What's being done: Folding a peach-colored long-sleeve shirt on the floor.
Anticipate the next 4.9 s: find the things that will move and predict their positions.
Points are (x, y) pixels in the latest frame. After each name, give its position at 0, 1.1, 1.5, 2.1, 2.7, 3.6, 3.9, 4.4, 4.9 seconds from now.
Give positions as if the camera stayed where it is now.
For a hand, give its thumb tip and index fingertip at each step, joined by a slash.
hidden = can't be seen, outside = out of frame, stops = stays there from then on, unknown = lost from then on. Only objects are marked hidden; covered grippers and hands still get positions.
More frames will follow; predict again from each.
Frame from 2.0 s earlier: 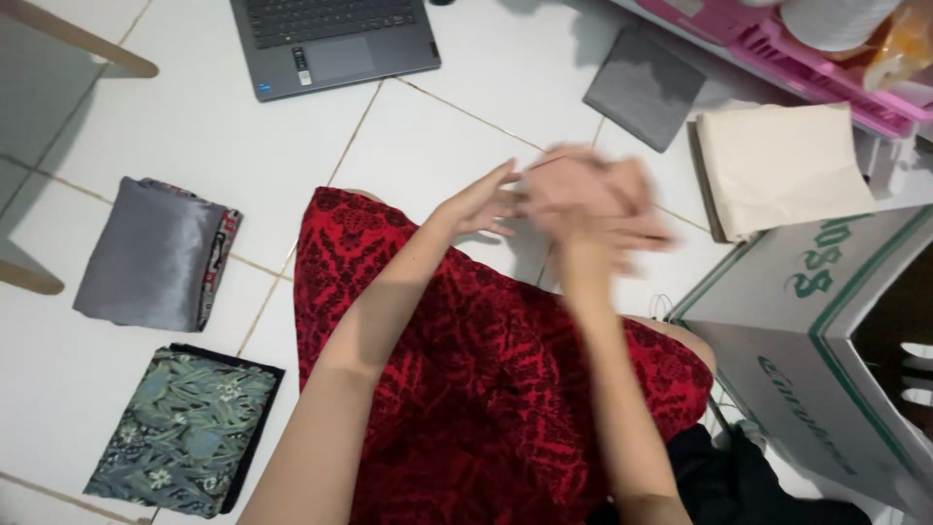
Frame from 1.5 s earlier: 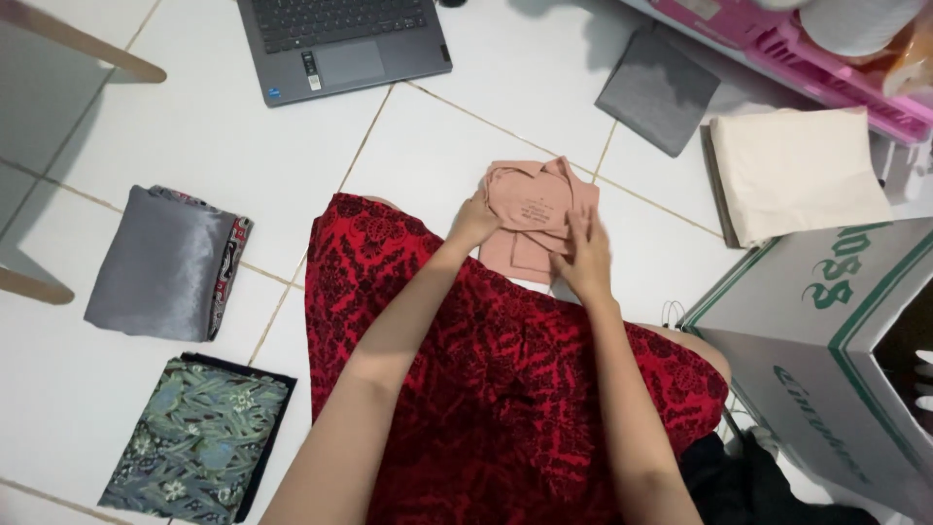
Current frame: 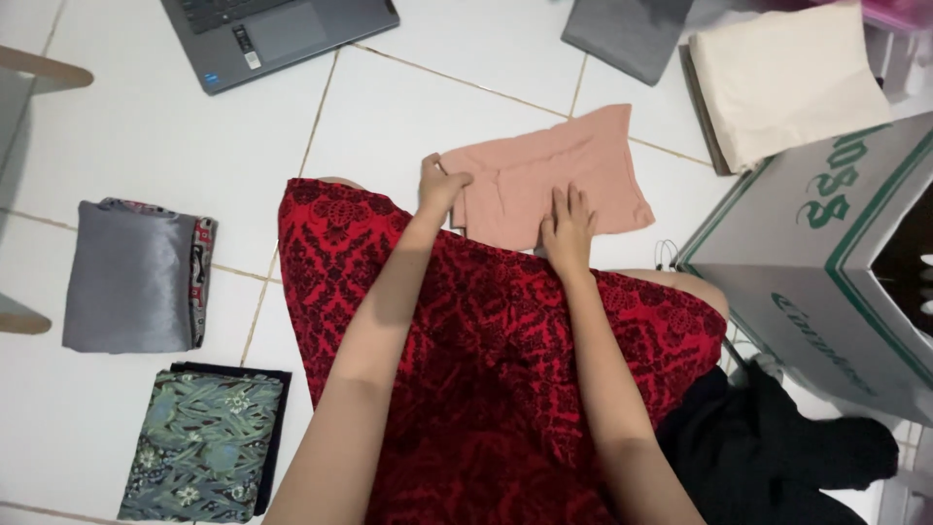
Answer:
peach long-sleeve shirt: (547, 178) (522, 169) (553, 181) (558, 173) (545, 174) (516, 219) (542, 233) (512, 225) (512, 220)
left hand: (469, 177)/(434, 154) (438, 145)/(429, 125) (459, 174)/(440, 138) (472, 150)/(461, 152) (475, 181)/(481, 150) (362, 134)/(379, 125) (223, 143)/(235, 123) (363, 182)/(342, 171) (454, 210)/(462, 173)
right hand: (548, 218)/(558, 188) (575, 215)/(570, 202) (620, 256)/(602, 239) (563, 230)/(568, 218) (650, 204)/(644, 198) (711, 264)/(719, 253) (883, 311)/(864, 296) (602, 240)/(614, 224) (570, 240)/(578, 216)

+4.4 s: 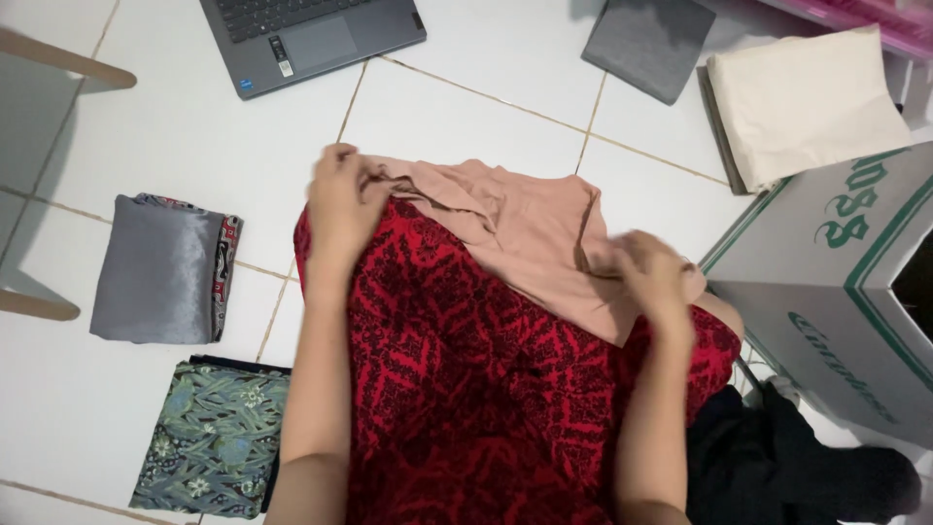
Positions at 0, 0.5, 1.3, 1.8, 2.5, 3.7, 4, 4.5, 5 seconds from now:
left hand: (391, 186)/(372, 175) (474, 219)/(483, 184) (490, 210)/(483, 193) (483, 171)/(484, 162) (508, 225)/(496, 188) (513, 211)/(500, 174) (504, 226)/(503, 201) (498, 198)/(503, 182) (499, 198)/(503, 188)
right hand: (619, 252)/(632, 237) (587, 252)/(595, 229) (602, 239)/(618, 210) (638, 226)/(641, 226) (643, 233)/(643, 220) (639, 225)/(638, 232) stops

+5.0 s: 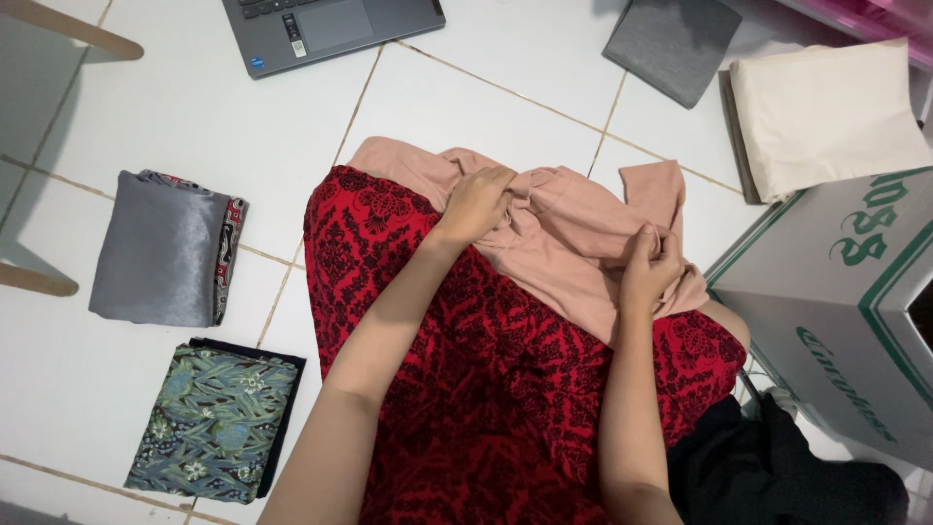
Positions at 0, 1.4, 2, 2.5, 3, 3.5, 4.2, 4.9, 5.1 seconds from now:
left hand: (508, 191)/(513, 180) (492, 168)/(497, 169) (486, 157)/(500, 168) (491, 156)/(504, 170) (495, 161)/(505, 176) (496, 163)/(501, 181) (498, 163)/(498, 185) stops
right hand: (648, 226)/(648, 230) (686, 228)/(677, 229) (676, 224)/(665, 228) (676, 223)/(663, 229) (672, 224)/(661, 229) stops

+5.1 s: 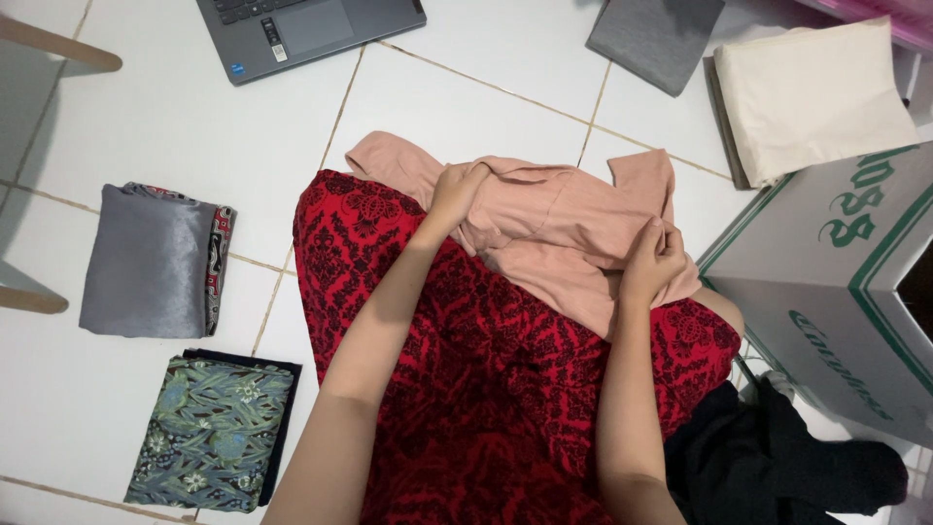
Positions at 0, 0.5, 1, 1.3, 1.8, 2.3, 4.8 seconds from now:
peach long-sleeve shirt: (548, 227) (547, 227) (548, 227) (549, 228) (551, 227) (613, 238) (684, 57)
left hand: (486, 163)/(484, 185) (485, 164)/(490, 181) (486, 165)/(487, 184) (486, 165)/(487, 183) (486, 165)/(482, 176) (431, 172)/(447, 154) (465, 200)/(454, 149)
right hand: (657, 220)/(649, 225) (658, 220)/(649, 223) (657, 220)/(648, 225) (658, 220)/(649, 225) (661, 220)/(652, 225) (829, 257)/(820, 252) unknown

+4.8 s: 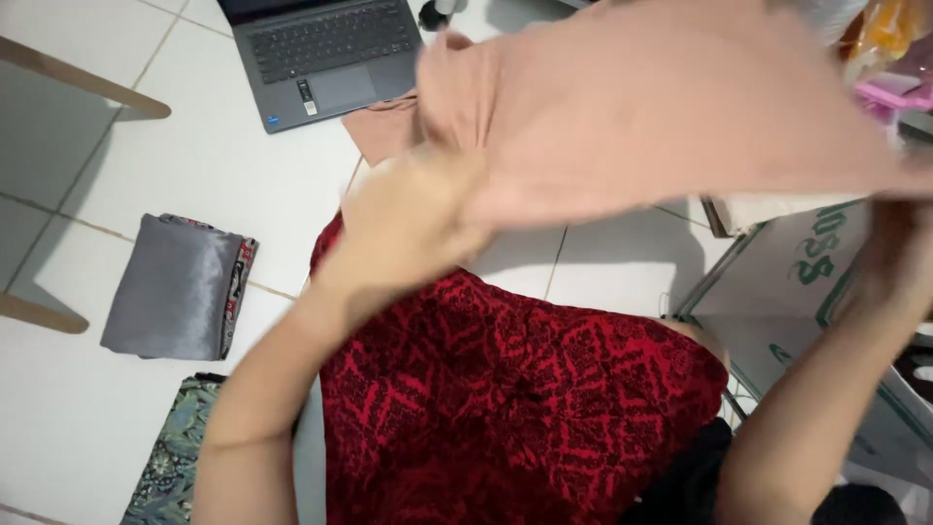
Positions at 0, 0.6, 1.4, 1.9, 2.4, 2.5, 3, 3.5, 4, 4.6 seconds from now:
peach long-sleeve shirt: (641, 117) (547, 208) (546, 207) (556, 206) (561, 200) (561, 200) (573, 218) (597, 285) (602, 288) (604, 265)
left hand: (480, 219)/(473, 178) (502, 336)/(515, 331) (443, 293)/(433, 262) (513, 209)/(496, 199) (473, 218)/(469, 201) (459, 212)/(458, 199) (464, 214)/(457, 202) (481, 262)/(456, 231) (479, 276)/(471, 277) (414, 162)/(408, 159)

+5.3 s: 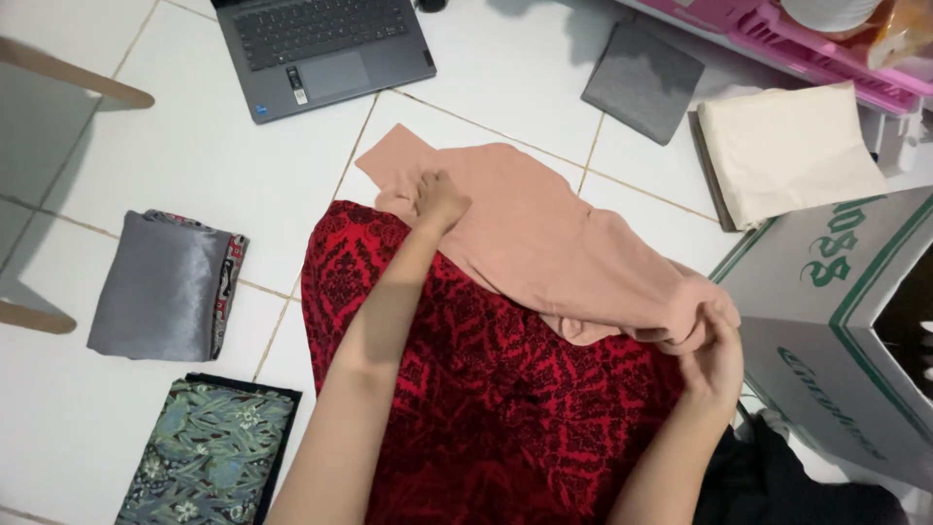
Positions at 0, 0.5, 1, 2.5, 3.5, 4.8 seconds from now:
peach long-sleeve shirt: (554, 248) (553, 247) (555, 248) (570, 273) (576, 258) (565, 238)
left hand: (466, 204)/(445, 177) (448, 193)/(427, 168) (438, 158)/(428, 152) (432, 194)/(425, 173) (407, 120)/(412, 130) (493, 77)/(484, 35)
right hand: (714, 305)/(704, 291) (714, 309)/(703, 294) (720, 312)/(712, 298) (736, 312)/(733, 298) (760, 321)/(751, 322) (753, 336)/(774, 307)

